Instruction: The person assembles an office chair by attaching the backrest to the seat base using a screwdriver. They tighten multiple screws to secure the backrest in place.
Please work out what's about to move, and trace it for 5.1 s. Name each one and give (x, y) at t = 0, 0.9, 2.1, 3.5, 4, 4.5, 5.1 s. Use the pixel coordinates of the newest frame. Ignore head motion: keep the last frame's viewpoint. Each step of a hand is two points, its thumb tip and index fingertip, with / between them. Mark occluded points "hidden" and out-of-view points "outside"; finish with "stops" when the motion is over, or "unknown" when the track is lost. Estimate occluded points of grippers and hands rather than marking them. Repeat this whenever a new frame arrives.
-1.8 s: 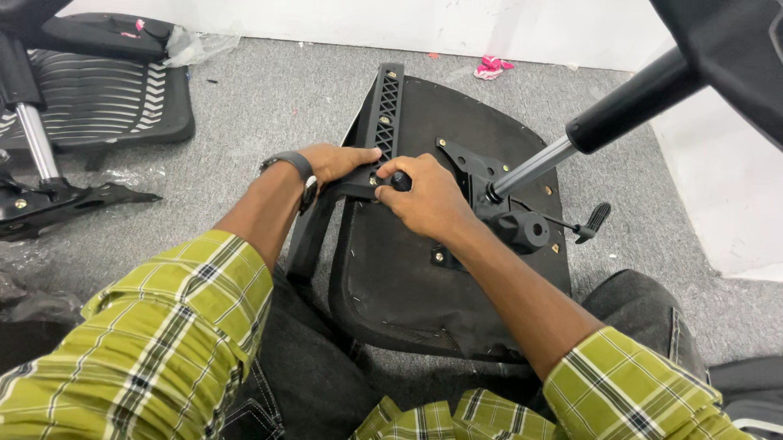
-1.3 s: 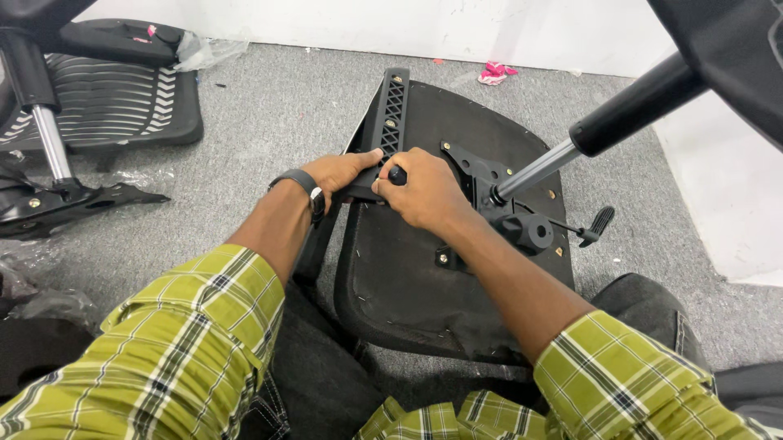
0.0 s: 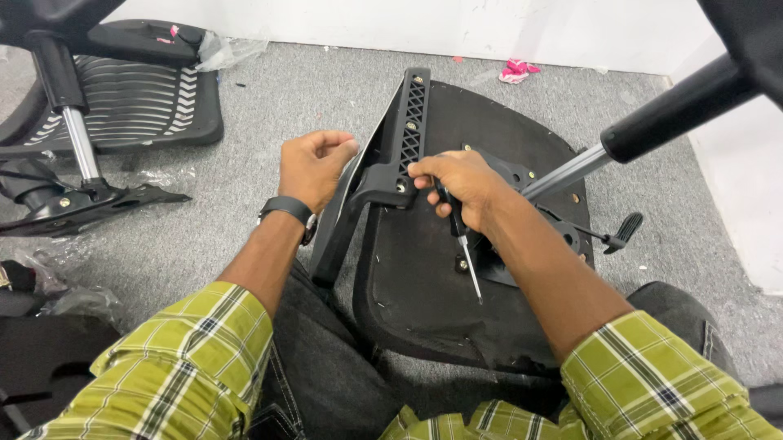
black-handled screwdriver: (456, 222) (455, 233) (473, 190) (496, 218) (597, 204) (568, 171) (559, 123)
black chair seat with armrest and gas lift base: (472, 229) (472, 229) (473, 229) (468, 231) (470, 230) (476, 214) (489, 198)
left hand: (354, 145)/(354, 141) (293, 175)/(283, 187) (391, 186)/(390, 216) (415, 179)/(406, 196) (414, 175)/(398, 190) (412, 166)/(399, 179) (519, 220)/(481, 263)
right hand: (413, 169)/(418, 175) (410, 181)/(413, 186) (475, 139)/(473, 145) (489, 149)/(501, 160) (573, 177)/(588, 198) (582, 100)/(583, 109) (540, 69)/(548, 74)

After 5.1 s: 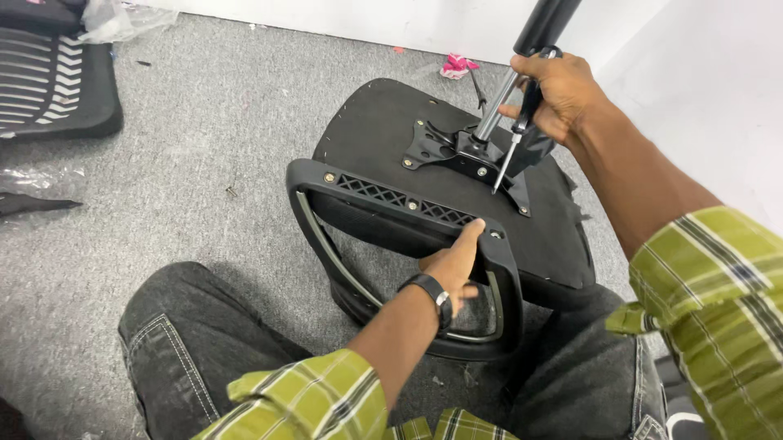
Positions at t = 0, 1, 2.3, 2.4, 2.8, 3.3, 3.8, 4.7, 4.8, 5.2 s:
black-handled screwdriver: (524, 119) (525, 245) (487, 187) (491, 187) (488, 188) (487, 187) (451, 179) (426, 189) (434, 191) (442, 192)
black chair seat with armrest and gas lift base: (450, 193) (475, 204) (458, 239) stops
small brass screw: (414, 205) (414, 205) (414, 205) (414, 205) (414, 205) (414, 205) (411, 230) (411, 241) stops
left hand: (483, 221)/(442, 262) (335, 202)/(299, 209) (415, 258)/(396, 216) (416, 257)/(396, 217) (412, 246)/(406, 215) (414, 251)/(407, 221) (463, 207)/(442, 169) (458, 180)/(437, 185) (465, 187)/(453, 185) (480, 175)/(442, 165)
right hand: (507, 59)/(514, 64) (504, 286)/(535, 267) (489, 180)/(520, 150) (494, 177)/(525, 147) (492, 181)/(522, 152) (489, 176)/(520, 143) (463, 156)/(441, 101) (443, 150)/(422, 120) (455, 150)/(433, 136) (453, 144)/(456, 123)

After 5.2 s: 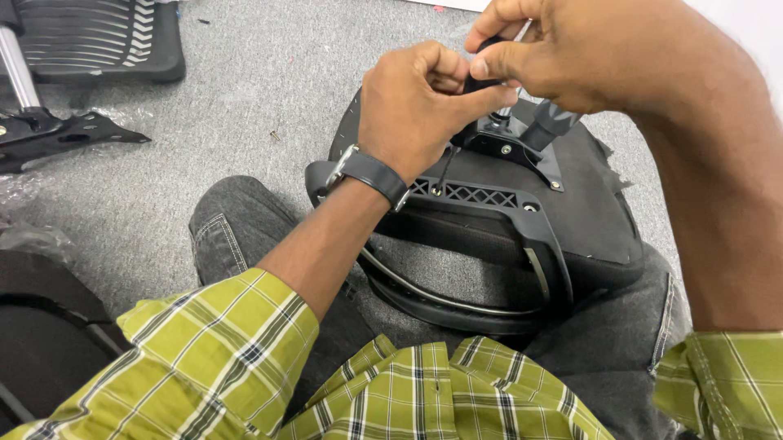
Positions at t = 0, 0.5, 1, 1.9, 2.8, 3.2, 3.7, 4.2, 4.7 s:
black-handled screwdriver: (467, 116) (480, 113) (483, 118) (473, 119) (479, 113) (483, 118) (474, 118) (482, 120) (486, 123)
left hand: (505, 97)/(469, 92) (488, 110)/(456, 122) (501, 108)/(461, 109) (507, 128)/(483, 103) (505, 120)/(475, 31) (503, 128)/(486, 79) (505, 135)/(468, 104) (503, 131)/(461, 111) (516, 128)/(476, 109)
right hand: (480, 61)/(484, 45) (516, 83)/(498, 58) (496, 57)/(507, 47) (489, 74)/(510, 76) (493, 65)/(513, 58) (495, 61)/(517, 61) (499, 77)/(516, 57) (501, 80)/(539, 67) (501, 73)/(539, 68)

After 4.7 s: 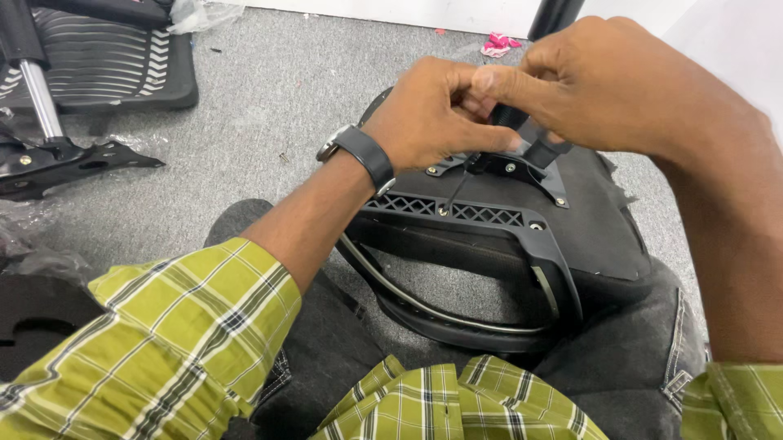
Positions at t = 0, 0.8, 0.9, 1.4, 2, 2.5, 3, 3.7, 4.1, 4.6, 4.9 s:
left hand: (516, 145)/(478, 128) (504, 135)/(499, 103) (490, 140)/(495, 85) (513, 160)/(482, 100) (496, 147)/(493, 63) (498, 153)/(476, 51) (505, 155)/(479, 22) (504, 146)/(490, 120) (511, 140)/(490, 128) (510, 146)/(484, 126) (512, 149)/(466, 124)
right hand: (500, 94)/(537, 89) (483, 99)/(509, 76) (486, 97)/(505, 87) (506, 88)/(542, 103) (483, 119)/(476, 86) (489, 97)/(525, 84) (499, 106)/(514, 90) (507, 111)/(494, 91) (505, 103)/(498, 62) (500, 103)/(505, 50) (496, 89)/(534, 100)

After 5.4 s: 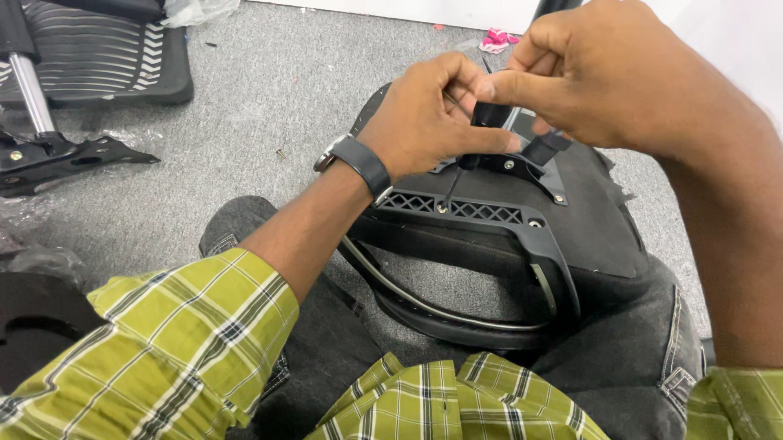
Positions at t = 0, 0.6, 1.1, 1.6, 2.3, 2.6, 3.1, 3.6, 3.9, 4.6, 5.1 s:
black-handled screwdriver: (480, 134) (485, 137) (485, 139) (484, 138) (489, 137) (495, 139) (486, 137) (490, 137) (497, 137) (494, 138) (489, 138)
left hand: (512, 143)/(483, 108) (504, 143)/(478, 119) (502, 140)/(494, 124) (499, 145)/(475, 133) (507, 147)/(501, 124) (509, 151)/(484, 123) (509, 139)/(499, 71) (503, 156)/(504, 70) (508, 154)/(507, 81) (507, 159)/(490, 119) (501, 155)/(503, 78)
right hand: (496, 87)/(526, 85) (499, 98)/(524, 69) (496, 113)/(489, 55) (508, 110)/(504, 84) (501, 109)/(497, 62) (511, 95)/(541, 82) (499, 109)/(491, 58) (506, 104)/(513, 89) (502, 97)/(522, 86) (507, 105)/(549, 97) (494, 112)/(498, 72)

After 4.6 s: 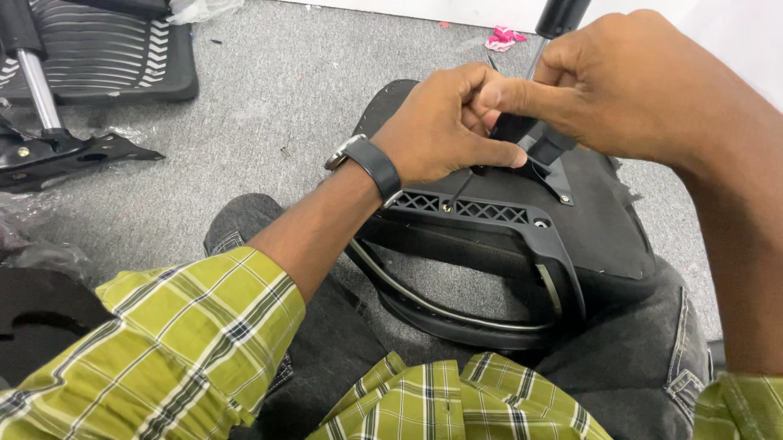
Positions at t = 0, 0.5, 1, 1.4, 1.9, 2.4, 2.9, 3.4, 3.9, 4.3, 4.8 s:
black-handled screwdriver: (499, 137) (494, 136) (492, 141) (502, 140) (490, 133) (500, 142) (494, 140) (490, 123) (536, 108) (530, 185) (494, 201)
left hand: (512, 158)/(495, 118) (506, 154)/(509, 77) (509, 164)/(504, 49) (515, 163)/(505, 61) (500, 153)/(502, 80) (516, 170)/(504, 47) (495, 164)/(485, 85) (506, 148)/(498, 88) (471, 227)/(460, 161) (440, 240)/(434, 198) (442, 233)/(432, 200)
right hand: (513, 104)/(555, 96) (500, 111)/(504, 70) (506, 121)/(516, 92) (521, 110)/(539, 101) (489, 120)/(498, 60) (510, 117)/(525, 100) (505, 112)/(522, 84) (515, 103)/(529, 68) (552, 56)/(540, 44) (487, 191)/(493, 184) (482, 236)/(477, 212)

